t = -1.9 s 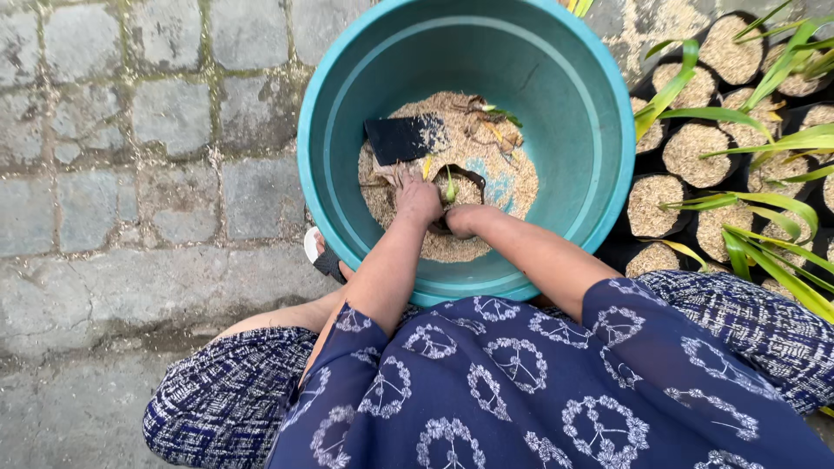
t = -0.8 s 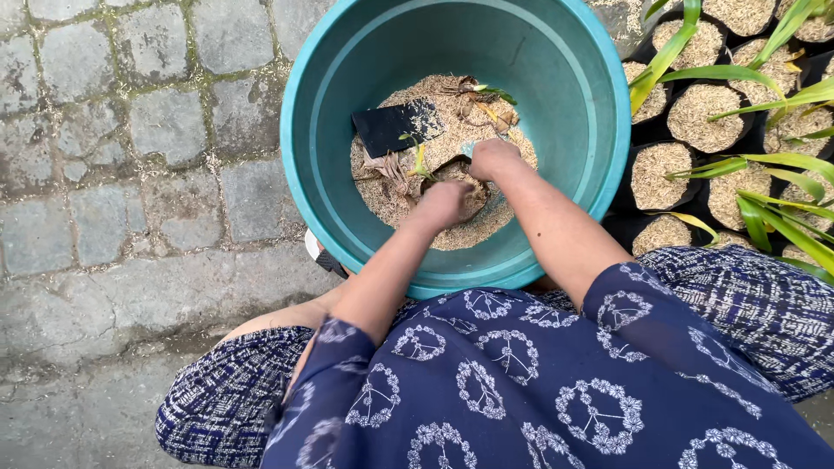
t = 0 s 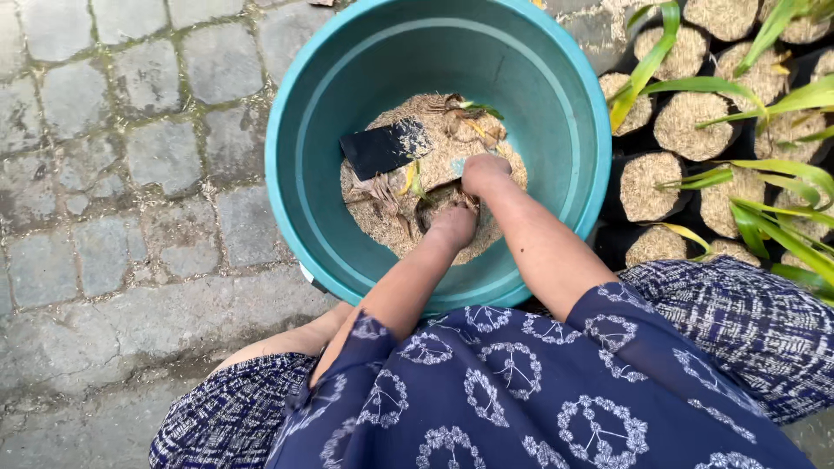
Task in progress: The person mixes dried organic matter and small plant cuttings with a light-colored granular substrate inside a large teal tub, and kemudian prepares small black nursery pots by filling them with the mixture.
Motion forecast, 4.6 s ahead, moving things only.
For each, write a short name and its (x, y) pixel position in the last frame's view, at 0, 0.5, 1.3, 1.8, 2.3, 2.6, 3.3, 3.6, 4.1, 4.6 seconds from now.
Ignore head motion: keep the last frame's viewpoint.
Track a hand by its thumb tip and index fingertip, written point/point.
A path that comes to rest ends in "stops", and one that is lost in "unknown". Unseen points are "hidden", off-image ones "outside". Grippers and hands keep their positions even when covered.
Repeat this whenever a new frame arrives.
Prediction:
black plastic nursery pot: (447, 208) (446, 210) (423, 219) (425, 218) (421, 214) (424, 210) (435, 213) (439, 210) (448, 212) (445, 216)
small green seedling: (413, 179) (421, 178) hidden hidden hidden hidden (484, 219) (476, 234) (438, 205) (446, 193)
flat folded black plastic bag: (383, 149) (383, 149) (381, 143) (417, 124) stops
left hand: (469, 218)/(463, 218) (447, 216)/(429, 194) (452, 234)/(450, 223) (458, 235)/(458, 227) (459, 235)/(457, 229) (462, 231)/(460, 227) (466, 241)/(469, 223) (462, 238)/(465, 223) (448, 220)/(448, 204) (446, 204)/(443, 193)
right hand: (471, 170)/(474, 174) (451, 171)/(452, 173) (371, 188)/(357, 173) (358, 181)/(349, 169) (388, 181)/(371, 169) (383, 167)/(374, 151) (433, 161)/(435, 127) (429, 188)/(427, 157) (462, 185)/(457, 188) (466, 216)/(458, 211)

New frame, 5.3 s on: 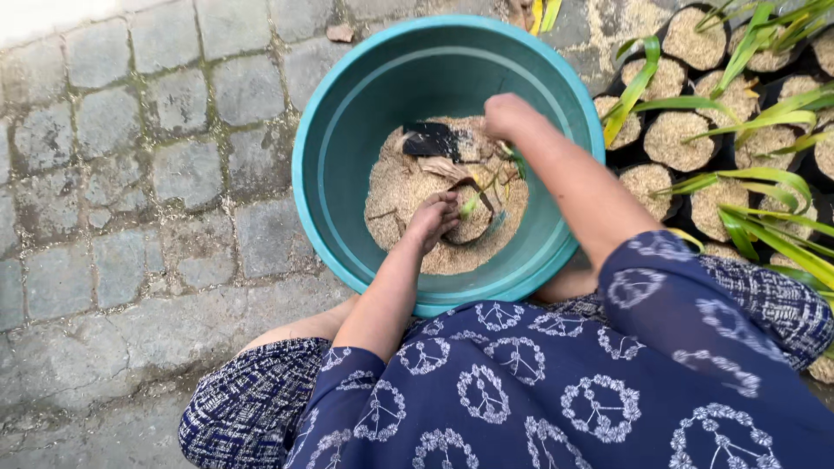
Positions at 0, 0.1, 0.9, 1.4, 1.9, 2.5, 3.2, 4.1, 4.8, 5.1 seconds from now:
small green seedling: (469, 205) (461, 209) (482, 194) (454, 194) (458, 211) (452, 205) stops
left hand: (453, 207)/(457, 196) (455, 216)/(454, 203) (472, 215)/(477, 207) (441, 216)/(442, 210) (437, 225)/(457, 218) (444, 198)/(414, 182) (414, 209)/(398, 190) (463, 224)/(443, 199) (428, 216)/(413, 190) (446, 228)/(428, 213)
right hand: (482, 137)/(493, 130) (502, 146)/(514, 146) (487, 242)/(489, 242) (489, 243)/(493, 242) (476, 208)/(460, 201) (476, 208)/(464, 215) (475, 203)/(461, 215) (468, 219)/(473, 217) (470, 204)/(459, 191) (469, 217)/(485, 205)

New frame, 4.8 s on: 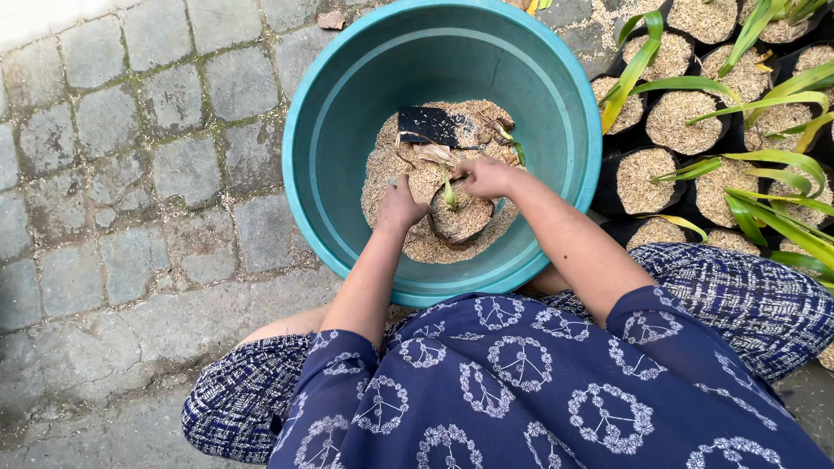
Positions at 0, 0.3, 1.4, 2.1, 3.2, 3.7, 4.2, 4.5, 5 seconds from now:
black plastic nursery pot: (461, 214) (462, 211) (457, 217) (465, 219) (461, 216) (472, 199) (480, 200) (448, 205) (444, 207)
small green seedling: (450, 195) (450, 195) (450, 195) (441, 188) (428, 182) stops
left hand: (426, 208)/(410, 181) (445, 219)/(428, 204) (426, 215)/(420, 211) (451, 190)/(456, 188) (427, 216)/(428, 207) (426, 230)/(417, 213) (450, 255)/(449, 244) (427, 238)/(422, 226) (433, 212)/(412, 192)
right hand: (468, 196)/(457, 182) (469, 207)/(486, 193) (479, 201)/(488, 191) (456, 179)/(462, 185) (490, 195)/(491, 193) (495, 167)/(496, 170) (494, 177)/(497, 172) (475, 194)/(481, 210) (465, 197)/(476, 190)

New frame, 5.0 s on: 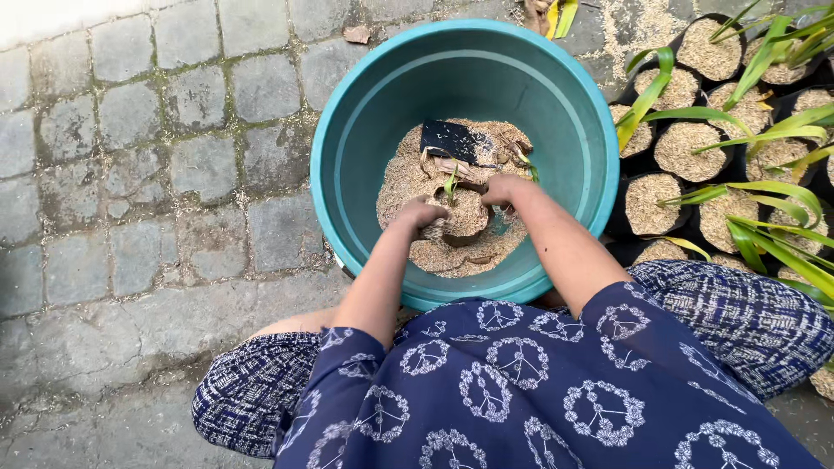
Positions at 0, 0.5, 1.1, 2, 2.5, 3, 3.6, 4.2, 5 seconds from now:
black plastic nursery pot: (461, 215) (465, 221) (460, 217) (460, 223) (459, 218) (460, 224) (463, 233) (462, 241) (467, 236)
left hand: (453, 219)/(432, 199) (456, 215)/(446, 207) (447, 232)/(430, 219) (431, 215)/(432, 212) (446, 232)/(422, 219) (447, 238)/(432, 223) (451, 210)/(456, 207) (454, 210)/(461, 208) (454, 235)/(452, 217)
right hand: (482, 207)/(492, 201) (482, 196)/(483, 198) (478, 203)/(489, 195) (481, 214)/(494, 205) (471, 227)/(491, 218) (465, 233)/(483, 222) (461, 206)/(462, 205) (458, 204)/(465, 208) (479, 223)/(488, 220)

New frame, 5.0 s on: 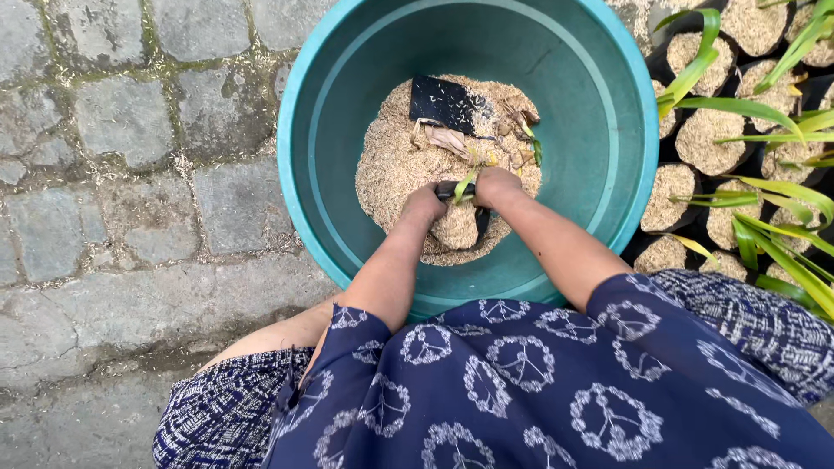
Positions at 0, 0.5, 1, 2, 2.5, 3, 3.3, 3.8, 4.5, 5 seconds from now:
flat folded black plastic bag: (442, 104) (442, 104) (442, 104) (442, 104) (442, 104) (442, 104) (442, 104) (397, 89) (406, 102) (406, 102)
clump of dried brown leaves: (443, 138) (443, 138) (443, 138) (443, 138) (443, 138) (443, 138) (442, 151) (431, 120) (454, 104) (463, 112)
left hand: (445, 216)/(441, 193) (435, 226)/(414, 206) (437, 221)/(421, 211) (439, 225)/(414, 208) (442, 223)/(421, 212) (446, 228)/(446, 198) (447, 236)/(455, 213) (441, 221)/(431, 185) (450, 221)/(452, 198) (451, 227)/(457, 207)
right hand: (474, 206)/(483, 199) (473, 213)/(495, 216) (462, 218)/(480, 218) (450, 224)/(489, 211) (448, 221)/(478, 210) (477, 165)/(469, 163) (438, 182)/(438, 173) (400, 159)/(377, 146) (448, 158)/(445, 135) (498, 191)/(496, 165)

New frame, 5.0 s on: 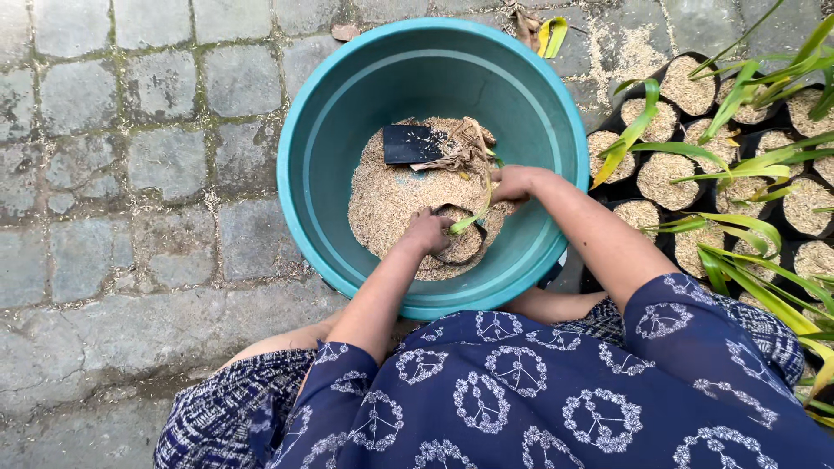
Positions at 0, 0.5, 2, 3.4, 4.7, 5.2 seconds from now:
black plastic nursery pot: (457, 236) (458, 237) (438, 223) (439, 230) (446, 238) (449, 238)
left hand: (450, 243)/(455, 226) (444, 243)/(449, 224) (414, 233)/(420, 241) (411, 232)/(397, 220) (398, 191)/(397, 191) (406, 242)/(400, 223)
right hand: (492, 209)/(489, 190) (458, 218)/(461, 207) (441, 258)/(445, 250) (460, 213)/(465, 207) (455, 221)/(466, 212) (470, 195)/(458, 186)

